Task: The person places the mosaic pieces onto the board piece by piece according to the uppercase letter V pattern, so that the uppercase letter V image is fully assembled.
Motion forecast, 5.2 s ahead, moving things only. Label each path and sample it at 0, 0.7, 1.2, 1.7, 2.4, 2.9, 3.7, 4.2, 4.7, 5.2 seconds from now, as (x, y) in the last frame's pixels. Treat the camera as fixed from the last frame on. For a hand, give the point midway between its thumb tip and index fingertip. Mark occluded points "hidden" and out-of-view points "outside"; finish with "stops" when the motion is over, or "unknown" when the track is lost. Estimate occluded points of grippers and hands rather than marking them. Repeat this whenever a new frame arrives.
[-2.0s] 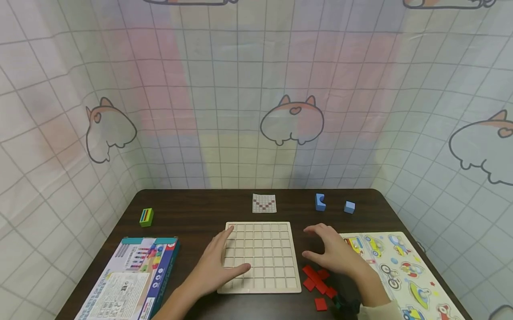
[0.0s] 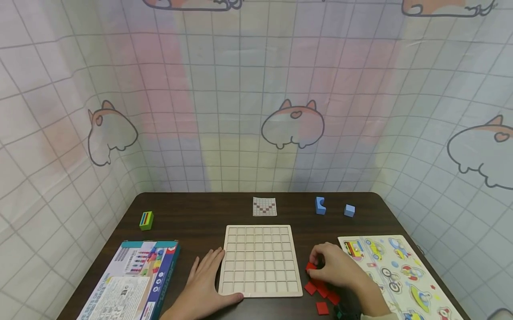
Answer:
red square mosaic tile: (311, 267) (302, 262) (289, 265) (277, 269) (263, 274) stops
right hand: (307, 264) (296, 259) (284, 261) (273, 266) (260, 272) (258, 272) (264, 269) (278, 268) (289, 269) (296, 271)

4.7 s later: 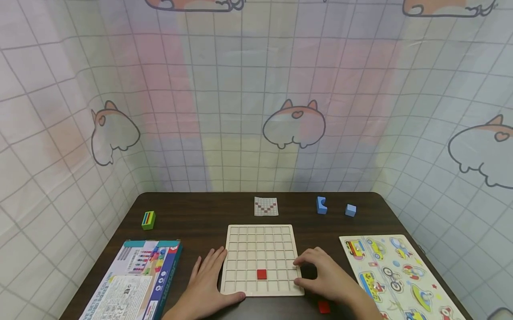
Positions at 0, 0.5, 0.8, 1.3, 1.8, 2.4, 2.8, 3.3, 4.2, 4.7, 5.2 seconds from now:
red square mosaic tile: (311, 287) (311, 287) (311, 287) (312, 285) (312, 284) (311, 279) (308, 274) (299, 272) (275, 268) (262, 265) (252, 265)
right hand: (291, 268) (297, 270) (300, 276) (302, 280) (305, 279) (304, 274) (301, 269) (293, 266) (272, 265) (259, 261) (250, 262)

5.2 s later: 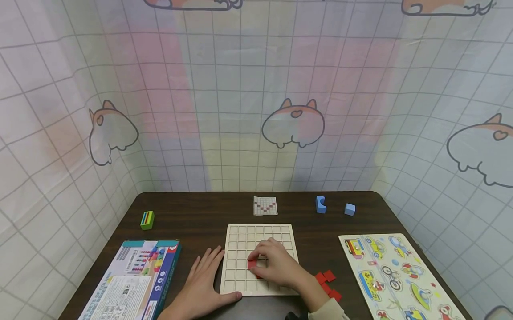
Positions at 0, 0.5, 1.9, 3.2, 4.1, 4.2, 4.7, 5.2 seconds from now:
red square mosaic tile: (320, 278) (320, 278) (320, 278) (320, 278) (320, 277) (319, 277) (315, 271) (307, 268)
right hand: (249, 261) (248, 259) (261, 264) (301, 268) (310, 273) (310, 272) (307, 267) (298, 265)

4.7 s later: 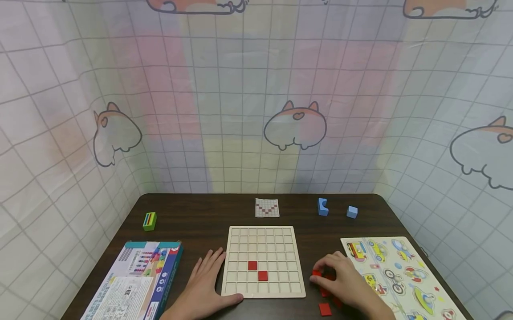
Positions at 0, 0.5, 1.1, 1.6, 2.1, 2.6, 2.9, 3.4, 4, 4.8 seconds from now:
red square mosaic tile: (317, 274) (309, 270) (291, 266) (275, 264) (260, 262) (249, 257) (243, 256) stops
right hand: (308, 269) (300, 267) (284, 264) (269, 263) (255, 260) (244, 256) (238, 255) (238, 253) (240, 252) (260, 261)

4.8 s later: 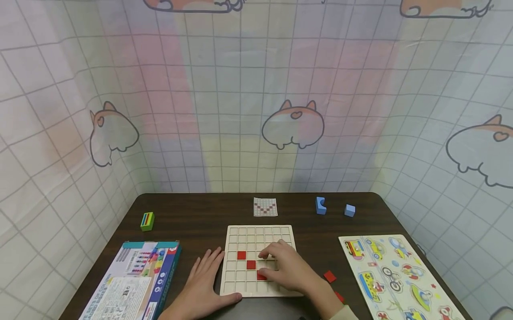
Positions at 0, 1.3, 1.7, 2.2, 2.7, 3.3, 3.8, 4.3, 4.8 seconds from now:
red square mosaic tile: (324, 289) (324, 289) (324, 289) (324, 289) (325, 289) (323, 288) (315, 281) (297, 274) (282, 268)
right hand: (259, 260) (294, 271) (302, 278) (310, 291) (317, 284) (316, 284) (307, 276) (291, 270) (277, 265)

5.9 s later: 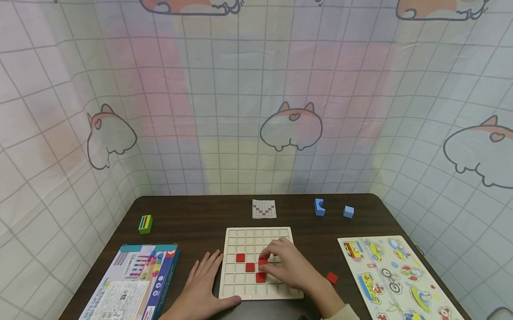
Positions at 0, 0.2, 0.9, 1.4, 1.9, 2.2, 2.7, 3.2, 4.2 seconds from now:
red square mosaic tile: (262, 262) (259, 261) (245, 255) (236, 250) (232, 249) stops
right hand: (260, 260) (256, 258) (242, 253) (233, 248) (229, 247) (229, 245) (229, 245) (232, 245) (262, 262)

